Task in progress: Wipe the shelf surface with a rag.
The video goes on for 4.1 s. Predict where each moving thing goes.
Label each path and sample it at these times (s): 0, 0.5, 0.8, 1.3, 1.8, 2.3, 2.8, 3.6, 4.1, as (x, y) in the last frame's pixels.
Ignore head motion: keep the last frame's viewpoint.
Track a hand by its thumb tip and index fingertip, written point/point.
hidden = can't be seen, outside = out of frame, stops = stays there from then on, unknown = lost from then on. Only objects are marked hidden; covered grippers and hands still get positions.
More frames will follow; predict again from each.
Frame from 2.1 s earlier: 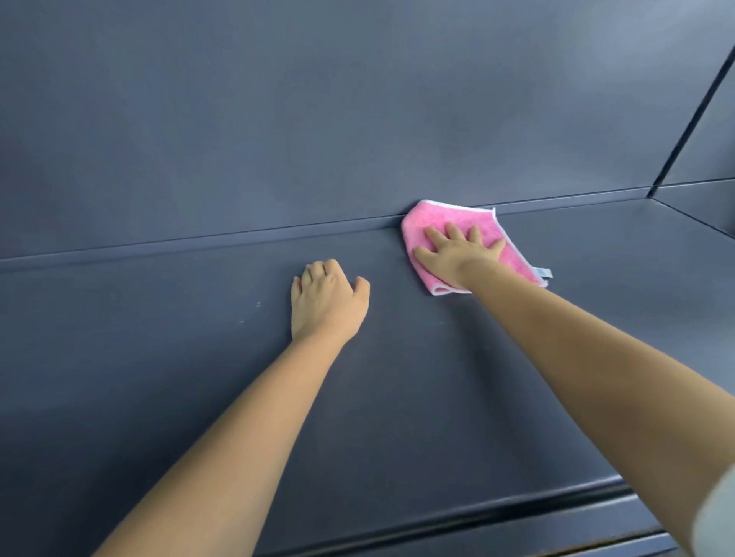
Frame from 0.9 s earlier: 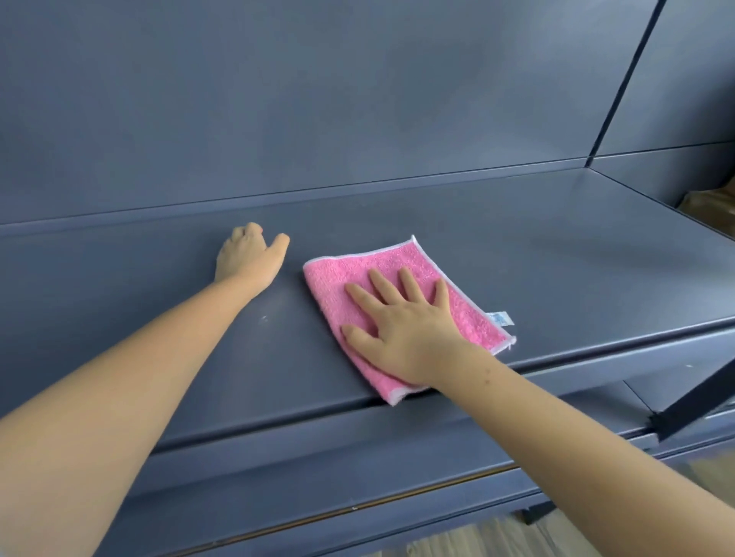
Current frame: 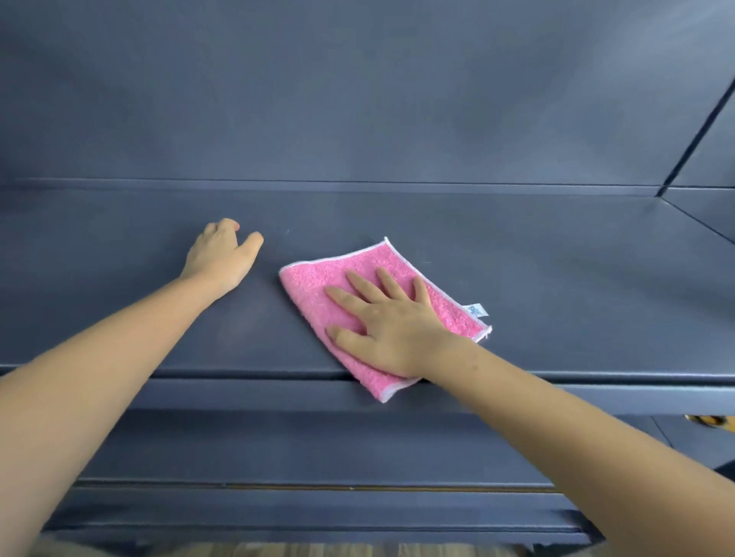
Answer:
pink cleaning rag: (380, 316) (310, 290) (316, 302) (345, 223) (224, 247) (240, 252) (191, 287) (115, 242) (34, 234)
left hand: (254, 232)/(234, 223) (234, 223)/(224, 214) (237, 229)/(229, 221) (238, 230)/(230, 218) (160, 188)/(156, 183) (133, 211)/(132, 206) (87, 205)/(93, 198) (23, 204)/(27, 202) (2, 204)/(26, 210)
right hand: (327, 326)/(324, 279) (254, 289)/(271, 251) (264, 298)/(282, 259) (301, 218)/(319, 200) (168, 247)/(186, 219) (189, 245)/(220, 222) (146, 278)/(182, 245) (66, 239)/(97, 215) outside/(1, 209)

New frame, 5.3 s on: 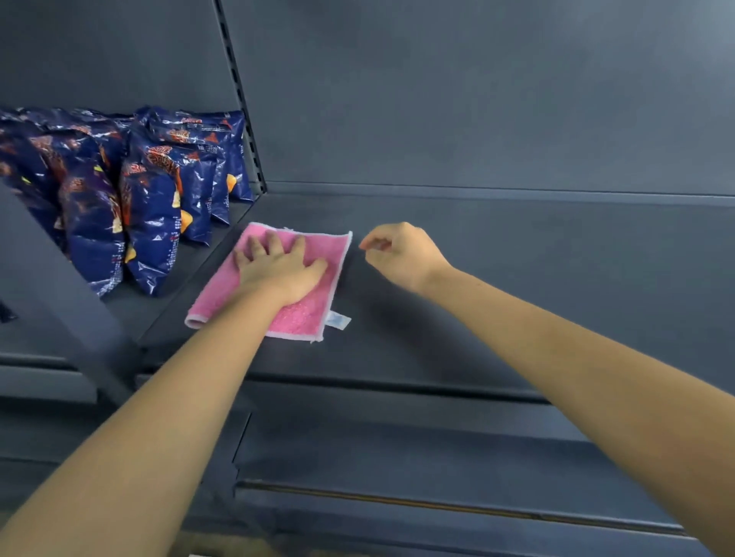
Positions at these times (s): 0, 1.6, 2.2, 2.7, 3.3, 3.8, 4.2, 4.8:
pink cleaning rag: (276, 283) (274, 364) (250, 357) (431, 382) (618, 405) (715, 409) outside outside
right hand: (372, 248)/(355, 249) (229, 466)/(221, 315) (267, 412)/(243, 322) (481, 425)/(477, 354) (724, 388)/(641, 378) outside outside outside

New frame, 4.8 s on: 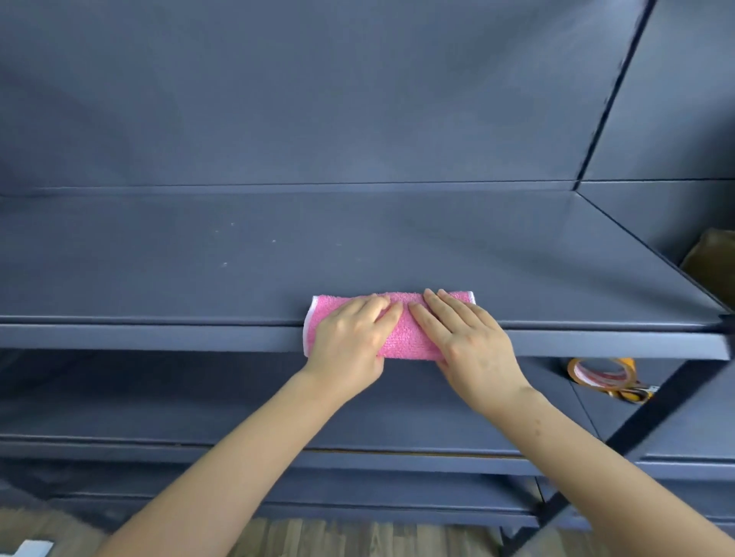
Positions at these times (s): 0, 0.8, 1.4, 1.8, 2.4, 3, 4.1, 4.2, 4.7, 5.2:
pink cleaning rag: (392, 326) (555, 325) (601, 326) (610, 331) (615, 344) (520, 411) (524, 426) (518, 415) (512, 391) (488, 383)
left hand: (366, 375)/(397, 328) (536, 397)/(557, 343) (589, 343)/(617, 291) (640, 351)/(637, 285) (560, 334)/(586, 319) (503, 397)/(518, 375) (421, 391)/(407, 360) stops
right hand: (448, 359)/(422, 314) (591, 372)/(591, 312) (619, 378)/(634, 313) (620, 362)/(637, 278) (643, 374)/(634, 312) (569, 455)/(545, 395) (504, 425)/(500, 395) (493, 408)/(499, 383) (487, 382)/(497, 360) (464, 376)/(477, 355)

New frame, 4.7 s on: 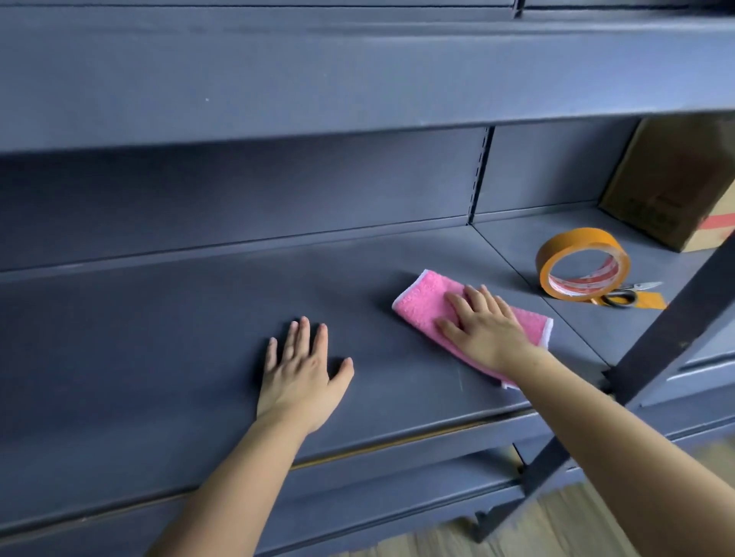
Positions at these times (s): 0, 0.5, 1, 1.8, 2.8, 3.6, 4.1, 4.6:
pink cleaning rag: (472, 325) (438, 323) (397, 324) (381, 269) (352, 351) (255, 375) (252, 369) (171, 312)
left hand: (344, 352)/(319, 313) (345, 352)/(321, 316) (349, 340)/(318, 304) (306, 330)/(295, 301) (166, 325)/(137, 302) (131, 360)/(95, 340) (137, 364)/(111, 342) (79, 340)/(42, 310)
right hand: (436, 319)/(444, 289) (404, 318)/(417, 289) (364, 323)/(376, 288) (348, 267)/(352, 250) (308, 349)/(300, 313) (203, 384)/(195, 342) (201, 381)/(205, 331) (129, 316)/(142, 290)

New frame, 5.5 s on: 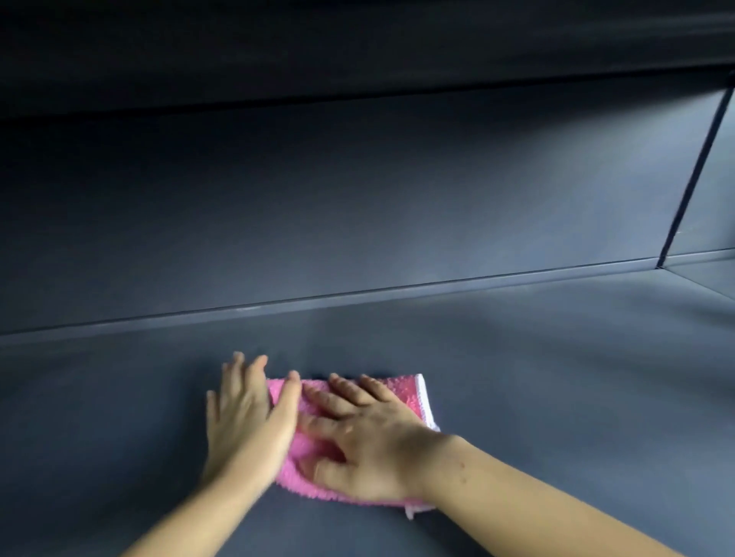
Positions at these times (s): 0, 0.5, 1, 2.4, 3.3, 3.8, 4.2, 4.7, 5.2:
pink cleaning rag: (350, 439) (409, 387) (319, 437) (237, 446) (244, 388) (206, 420) (152, 487) (149, 547) outside
left hand: (283, 369)/(255, 343) (276, 379)/(259, 355) (256, 376)/(253, 355) (292, 413)/(320, 348) (296, 353)/(299, 322) (260, 376)/(261, 340) (214, 431)/(221, 378) (219, 477)/(227, 407) (17, 468)/(31, 415)
right hand: (297, 463)/(279, 404) (374, 393)/(364, 346) (256, 439)/(265, 381) (373, 369)/(354, 357) (345, 360)/(355, 337) (348, 361)/(355, 341) (336, 379)/(345, 355) (207, 405)/(224, 371) (123, 432)/(150, 389)

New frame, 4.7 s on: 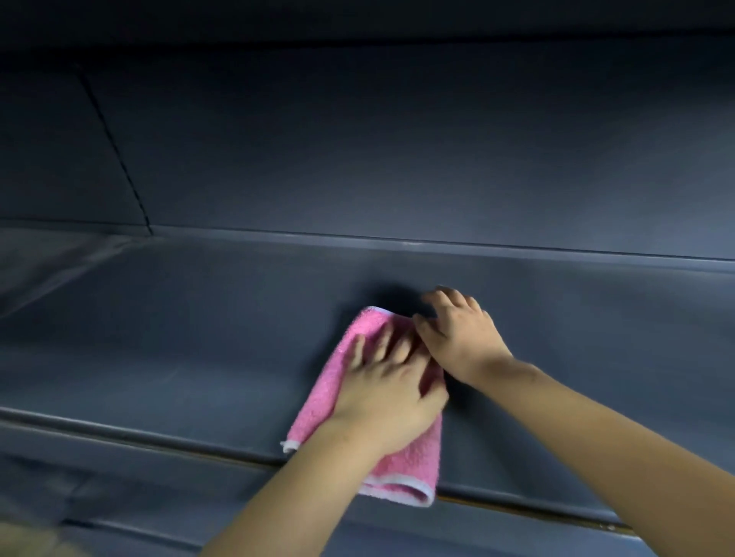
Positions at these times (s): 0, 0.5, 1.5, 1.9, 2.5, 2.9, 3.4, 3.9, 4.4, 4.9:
pink cleaning rag: (376, 404) (219, 361) (236, 397) (303, 308) (147, 307) (33, 343) (32, 377) outside outside (53, 407)
left hand: (434, 368)/(432, 317) (270, 326)/(268, 291) (294, 367)/(310, 318) (340, 295)/(349, 267) (182, 282)/(184, 259) (84, 312)/(98, 282) (99, 346)/(123, 304) outside outside outside/(36, 394)
right hand: (414, 313)/(418, 289) (348, 318)/(357, 291) (337, 316)/(354, 286) (317, 302)/(350, 282) (297, 300)/(344, 298) (91, 317)/(117, 291) (68, 322)/(89, 299) outside/(26, 360) outside (39, 496)/(58, 413)

